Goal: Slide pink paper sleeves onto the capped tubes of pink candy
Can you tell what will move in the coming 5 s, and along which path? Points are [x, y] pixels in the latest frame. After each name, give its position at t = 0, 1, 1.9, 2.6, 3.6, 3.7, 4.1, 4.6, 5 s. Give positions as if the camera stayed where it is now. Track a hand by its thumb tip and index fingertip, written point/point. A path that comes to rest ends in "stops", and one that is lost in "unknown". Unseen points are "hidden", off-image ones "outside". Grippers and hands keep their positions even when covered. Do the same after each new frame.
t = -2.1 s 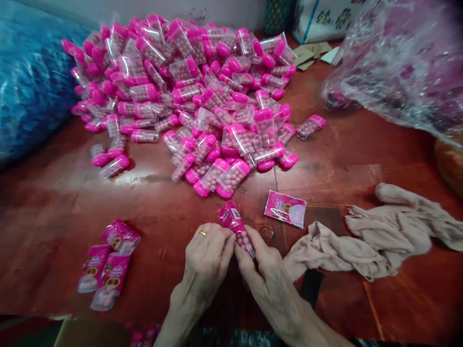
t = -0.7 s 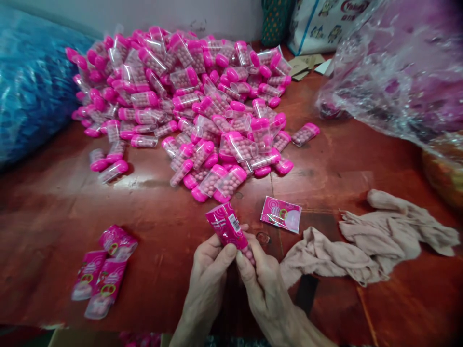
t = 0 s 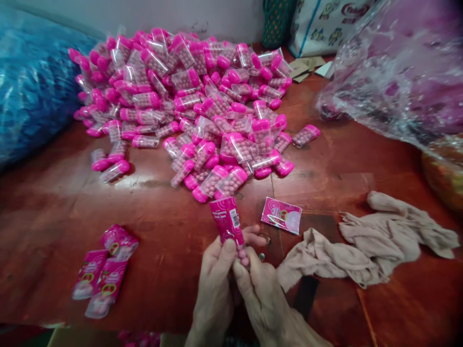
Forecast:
pink-capped candy tube: [239, 251] [244, 259] [250, 237] [245, 229] [244, 227] [244, 224] [249, 223] stops
pink printed sleeve: [227, 220] [258, 233] [272, 205] [253, 202] [242, 201] [243, 198] [245, 199] [246, 200] [245, 203]
left hand: [235, 236]/[251, 242] [260, 259]/[266, 252] [260, 249]/[259, 243] [249, 238]/[250, 233] [249, 237]/[249, 238] [246, 236]/[248, 237] [250, 233]/[254, 243] stops
right hand: [234, 262]/[226, 263] [247, 255]/[241, 248] [260, 242]/[255, 248] [263, 243]/[253, 229] [280, 242]/[243, 219] [285, 241]/[247, 221] [282, 234]/[259, 224] [267, 236]/[255, 226] [278, 235]/[253, 225]

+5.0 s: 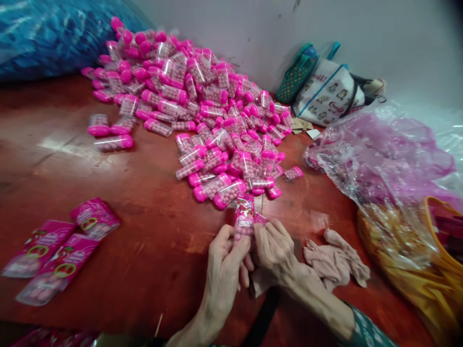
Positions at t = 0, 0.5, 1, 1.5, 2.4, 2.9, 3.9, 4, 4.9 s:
pink-capped candy tube: [242, 231] [240, 232] [242, 231] [241, 230] [257, 237] [256, 238] [251, 234] [251, 233] [250, 228]
pink printed sleeve: [245, 211] [244, 210] [243, 210] [245, 209] [271, 219] [275, 218] [262, 211] [259, 209] [259, 208]
left hand: [248, 234]/[246, 248] [247, 235]/[245, 246] [250, 236]/[246, 244] [247, 231]/[245, 244] [261, 244]/[258, 255] [266, 246]/[264, 246] [255, 243]/[257, 247] [256, 243]/[255, 248] [250, 233]/[254, 241]
right hand: [265, 243]/[243, 232] [260, 241]/[244, 229] [269, 244]/[240, 230] [261, 235]/[249, 237] [261, 221]/[255, 223] [263, 225]/[256, 223] [270, 247]/[262, 228] [271, 249]/[260, 225] [262, 237]/[254, 229]

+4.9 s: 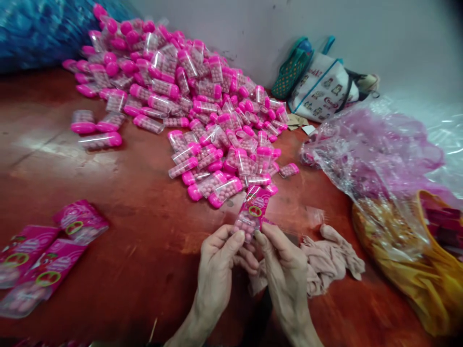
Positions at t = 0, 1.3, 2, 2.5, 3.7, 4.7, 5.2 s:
pink-capped candy tube: [246, 227] [240, 227] [241, 228] [250, 239] [252, 234] [139, 267] [103, 247]
pink printed sleeve: [255, 205] [246, 206] [249, 210] [261, 218] [263, 218] [154, 250] [116, 240]
left hand: [246, 231]/[250, 240] [242, 232]/[243, 243] [243, 233]/[244, 243] [248, 235]/[249, 233] [250, 239]/[246, 241] [134, 269]/[132, 266] [117, 234]/[96, 210]
right hand: [259, 236]/[250, 227] [255, 236]/[248, 246] [260, 237]/[255, 235] [260, 221]/[255, 221] [254, 225]/[251, 229] unknown

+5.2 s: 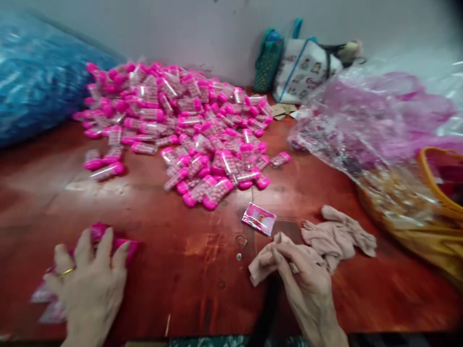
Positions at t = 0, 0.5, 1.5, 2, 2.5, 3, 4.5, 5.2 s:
pink-capped candy tube: [116, 255] [97, 266] stops
pink printed sleeve: [126, 249] [106, 253] stops
pink printed sleeve: [259, 219] [259, 219] [255, 219] [254, 217] [262, 216] [256, 222] [235, 223] [238, 217]
right hand: [280, 254]/[271, 254] [292, 252]/[287, 246] [269, 232]/[267, 225] [269, 228]/[262, 223] [277, 218]/[274, 233] [254, 232]/[252, 234] [248, 227]/[246, 242] [257, 220]/[253, 219]

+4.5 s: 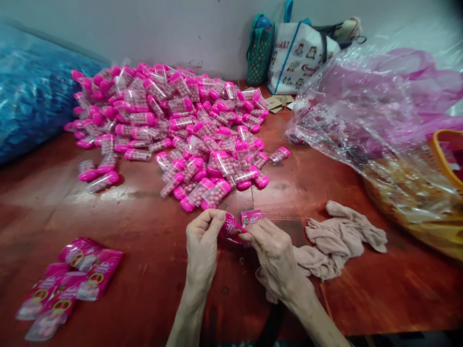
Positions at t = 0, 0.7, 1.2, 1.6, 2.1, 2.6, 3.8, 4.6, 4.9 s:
pink printed sleeve: [233, 228] [235, 223] [218, 234] [178, 232] [179, 230] [204, 201] [231, 159] [247, 175] [244, 169]
pink-capped candy tube: [216, 195] [216, 195] [216, 195] [216, 190] [230, 198] [231, 219] [248, 199] [253, 201] [249, 192]
left hand: [226, 213]/[230, 219] [230, 212]/[231, 212] [216, 220]/[216, 220] [167, 222]/[161, 222] [167, 223]/[161, 224] [196, 191]/[194, 189] [241, 161]/[244, 167] [254, 182]/[260, 177] [243, 182]/[249, 180]
right hand: [246, 232]/[246, 248] [255, 226]/[251, 225] [227, 240]/[224, 255] [204, 205]/[205, 187] [230, 211]/[218, 200] [233, 235]/[224, 209] [253, 205]/[250, 185] [250, 205]/[246, 194] [252, 200]/[246, 195]

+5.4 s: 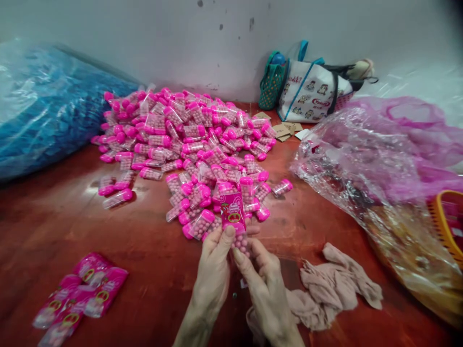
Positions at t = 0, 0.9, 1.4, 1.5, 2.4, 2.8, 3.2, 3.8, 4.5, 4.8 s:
pink printed sleeve: [233, 213] [234, 223] [245, 221] [264, 223] [280, 234] [279, 230] [273, 232] [283, 237] [252, 224] [251, 223]
pink-capped candy tube: [240, 239] [241, 247] [243, 246] [250, 248] [257, 255] [259, 249] [256, 251] [262, 261] [249, 252] [248, 250]
left hand: [237, 222]/[248, 223] [230, 240]/[243, 234] [241, 245]/[247, 242] [250, 253]/[257, 254] [265, 264]/[266, 250] [264, 252]/[265, 238] [255, 247]/[255, 236] [257, 245]/[264, 253] [259, 250]/[244, 230] [260, 249]/[245, 228]
right hand: [239, 253]/[233, 249] [240, 260]/[236, 253] [250, 240]/[256, 229] [250, 236]/[252, 228] [257, 237]/[251, 241] [268, 237]/[258, 235] [259, 246]/[252, 245] [266, 238]/[254, 240] [269, 253]/[265, 232] [268, 256]/[261, 235]

